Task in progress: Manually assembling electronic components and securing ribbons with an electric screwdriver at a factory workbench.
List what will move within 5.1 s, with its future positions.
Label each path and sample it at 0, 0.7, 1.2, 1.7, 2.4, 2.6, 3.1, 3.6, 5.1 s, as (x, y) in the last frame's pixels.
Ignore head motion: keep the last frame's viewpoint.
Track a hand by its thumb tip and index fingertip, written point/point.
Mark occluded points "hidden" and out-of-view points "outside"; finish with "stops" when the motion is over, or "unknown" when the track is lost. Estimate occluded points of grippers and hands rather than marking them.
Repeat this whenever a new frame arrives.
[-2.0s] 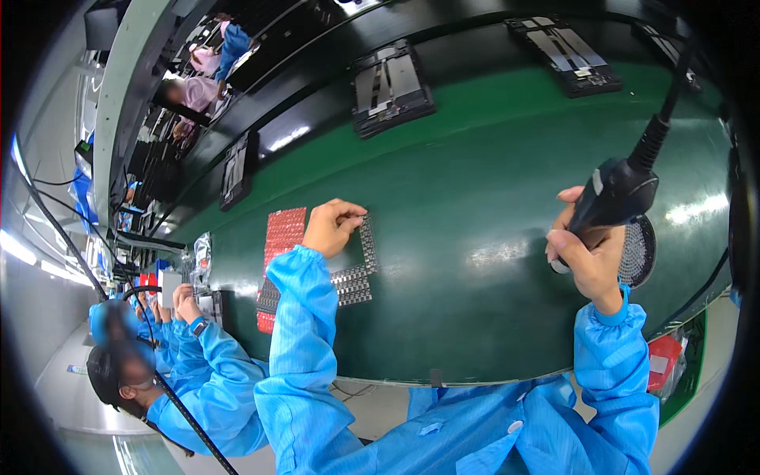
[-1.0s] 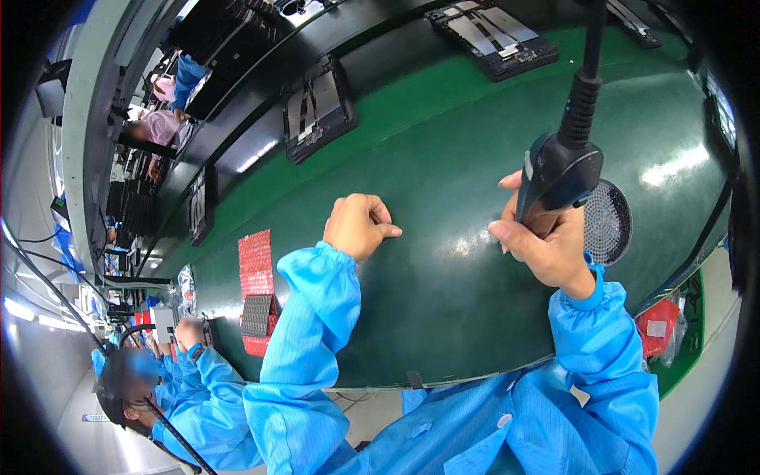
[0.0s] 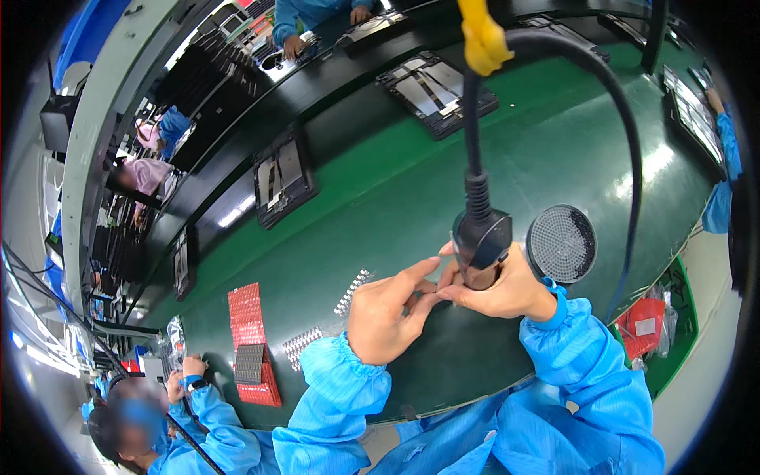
black electric screwdriver: (481, 246) (501, 232) (475, 266) (480, 256) (612, 146) (634, 153) (629, 161) (615, 154) (448, 180)
open tablet assembly: (436, 93) (436, 93) (436, 93) (410, 88) (475, 270) (471, 282) (481, 266) (488, 262) (469, 277)
left hand: (436, 298)/(436, 262) (453, 308)/(440, 243) (443, 165)/(414, 118) (387, 140)/(385, 115) (442, 362)/(448, 320) (477, 377)/(475, 339) (497, 358)/(496, 322) (478, 340)/(481, 330) (424, 268)/(421, 267)
right hand: (446, 294)/(447, 259) (461, 271)/(465, 236) (469, 303)/(468, 266) (472, 304)/(468, 266) (547, 199)/(562, 176) (573, 168)/(588, 156) (570, 176)/(587, 159) (561, 175)/(577, 157) (388, 245)/(395, 206)

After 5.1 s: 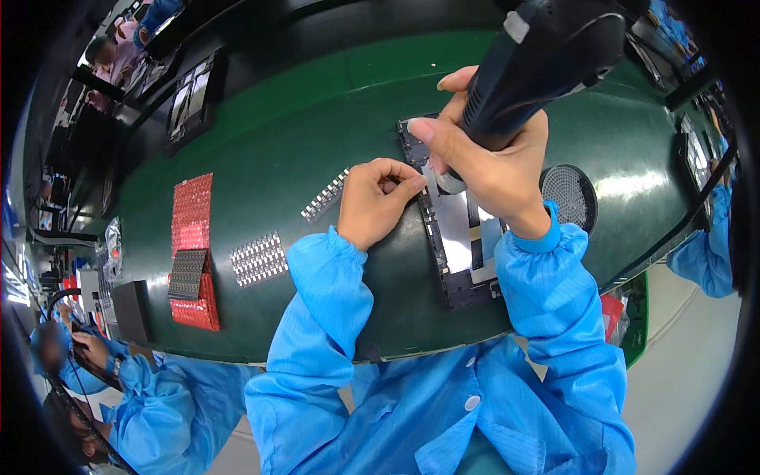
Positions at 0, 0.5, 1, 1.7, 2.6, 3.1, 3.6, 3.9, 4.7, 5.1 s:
black electric screwdriver: (522, 77) (514, 79) (484, 74) (467, 84) (663, 139) (658, 162) (646, 158) (645, 156) (666, 173) (486, 53)
narrow strip of small components: (327, 196) (327, 196) (327, 196) (327, 196) (327, 220) (319, 211) (313, 207) stops
left hand: (421, 184)/(416, 183) (421, 184)/(417, 182) (419, 186)/(410, 180) (411, 184)/(400, 183) (314, 235)/(305, 227) (316, 229)/(310, 226) (316, 224)/(311, 213) (367, 219)/(361, 213) (388, 199)/(387, 182) (382, 192)/(378, 187)
right hand: (422, 128)/(443, 85) (419, 125)/(438, 86) (392, 124)/(410, 88) (379, 141)/(392, 106) (602, 132)/(619, 103) (601, 156)/(619, 138) (593, 157)/(608, 143) (591, 155)/(607, 143) (610, 150)/(629, 131) (397, 111)/(415, 71)

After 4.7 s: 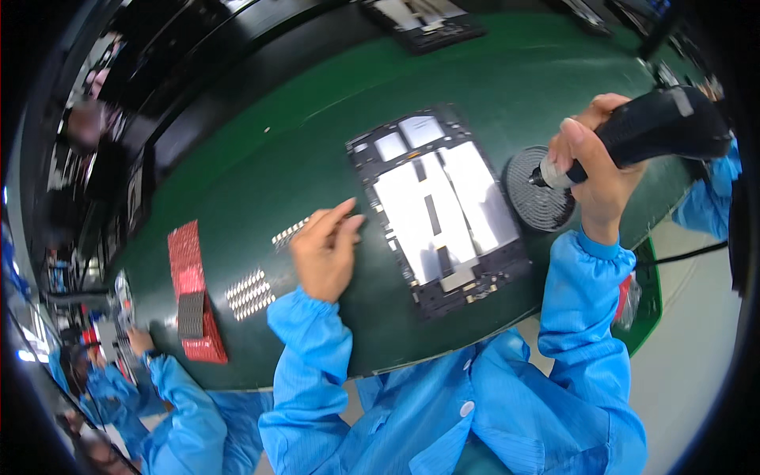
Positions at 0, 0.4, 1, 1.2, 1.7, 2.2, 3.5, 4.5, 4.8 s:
black electric screwdriver: (635, 133) (382, 63) (368, 68) (368, 66) (359, 71) (363, 85) (538, 167) (624, 107) (636, 123)
open tablet assembly: (437, 208) (437, 208) (437, 208) (437, 208) (437, 208) (437, 208) (344, 29) (271, 80) (271, 80)
open tablet assembly: (422, 18) (422, 18) (422, 18) (422, 18) (422, 18) (422, 18) (422, 18) (399, 159) (427, 204)
left hand: (352, 221)/(348, 204) (345, 215)/(342, 210) (305, 206)/(305, 205) (302, 208)/(303, 202) (299, 216)/(305, 203) (378, 260)/(377, 242) (332, 107)/(335, 79) (397, 241)/(399, 207) (441, 312)/(437, 283)
right hand: (561, 123)/(582, 94) (314, 149)/(324, 102) (307, 149)/(316, 110) (311, 145)/(319, 109) (306, 153)/(313, 118) (308, 164)/(312, 127) (462, 211)/(473, 166) (540, 129)/(555, 81) (572, 127)/(586, 109)

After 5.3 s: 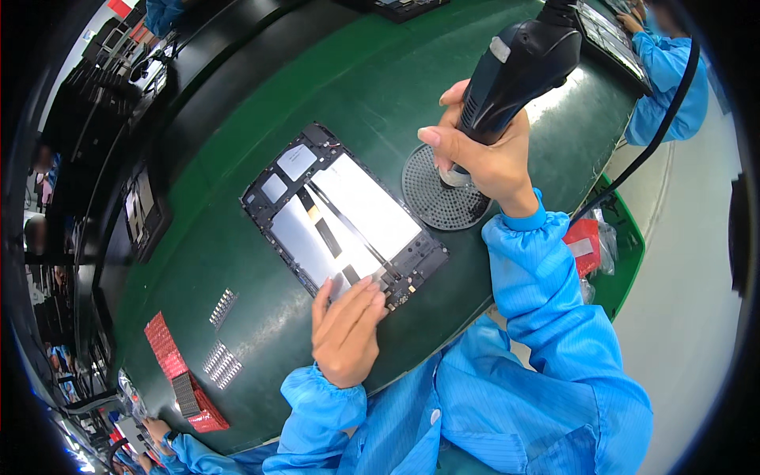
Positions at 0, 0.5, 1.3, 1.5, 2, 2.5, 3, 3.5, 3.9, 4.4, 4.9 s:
black electric screwdriver: (508, 85) (506, 86) (558, 85) (566, 87) (559, 87) (552, 87) (273, 118) (253, 128) (255, 109) (250, 121) (250, 169)
left hand: (380, 312)/(376, 293) (338, 288)/(337, 278) (443, 203)/(426, 196) (434, 207)/(423, 202) (434, 207)/(421, 202) (341, 229)/(330, 213) (271, 284)/(269, 279) (268, 268)/(268, 263) (286, 238)/(284, 239) (286, 236)/(260, 218) (313, 252)/(268, 205)
right hand: (424, 136)/(443, 102) (423, 137)/(442, 100) (454, 127)/(472, 78) (460, 128)/(480, 79) unknown

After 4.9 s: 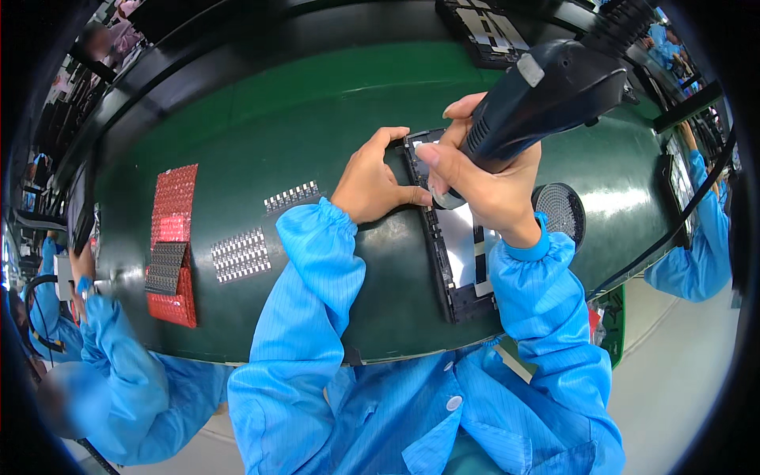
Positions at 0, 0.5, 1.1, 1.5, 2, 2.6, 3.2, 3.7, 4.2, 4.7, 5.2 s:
black electric screwdriver: (528, 109) (517, 113) (570, 104) (651, 172) (631, 175) (618, 175) (634, 182) (568, 148) (532, 105) (521, 103) (508, 110)
left hand: (428, 201)/(404, 137) (427, 200)/(408, 138) (411, 204)/(402, 141) (417, 210)/(405, 144) (409, 204)/(403, 141) (408, 201)/(400, 143) (409, 194)/(400, 142) (424, 195)/(410, 143) (426, 192)/(416, 149) (429, 192)/(417, 148) (423, 187)/(415, 149)
right hand: (424, 152)/(447, 107) (416, 157)/(435, 116) (476, 170)/(502, 133) (598, 159)/(610, 153) (570, 175)/(589, 160) (559, 179)/(573, 165) (569, 177)/(586, 164) (467, 168)/(489, 140) (423, 142)/(446, 105) (420, 146)/(438, 110) (407, 156)/(422, 115)

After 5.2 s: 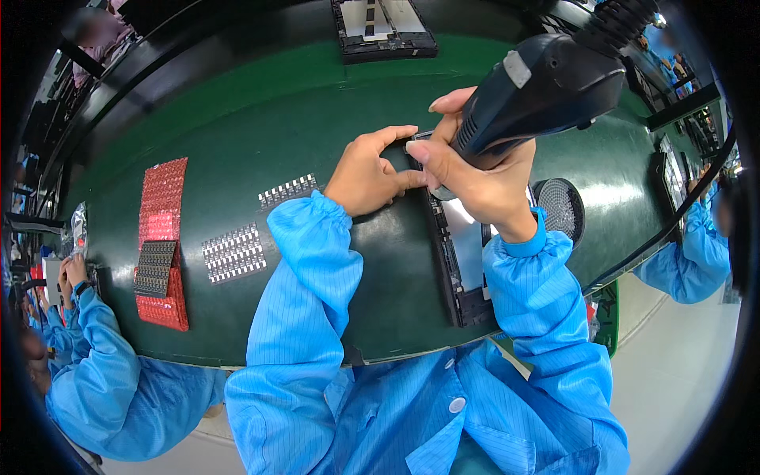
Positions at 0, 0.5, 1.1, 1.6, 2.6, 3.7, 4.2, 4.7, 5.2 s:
black electric screwdriver: (522, 104) (479, 98) (508, 86) (523, 99) (525, 98) (492, 98) (548, 161) (490, 163) (529, 148)
open tablet assembly: (476, 226) (476, 226) (476, 226) (476, 226) (476, 226) (477, 225) (428, 25) (449, 22) (449, 22)
open tablet assembly: (382, 25) (382, 25) (382, 25) (382, 25) (382, 25) (382, 25) (382, 25) (233, 67) (204, 57)
left hand: (424, 181)/(415, 142) (488, 125)/outside (483, 145)/(483, 17) (515, 125)/(511, 15) (484, 176)/(477, 74) (465, 323)/(478, 309) (385, 91)/(391, 63) (219, 96)/(231, 64) (163, 83)/(160, 61)
right hand: (417, 149)/(434, 106) (402, 163)/(407, 113) (407, 165)/(414, 123) (422, 163)/(427, 130) (430, 145)/(449, 120) (411, 156)/(431, 128) (486, 192)/(499, 155) (471, 199)/(488, 144) (529, 202)/(512, 165)

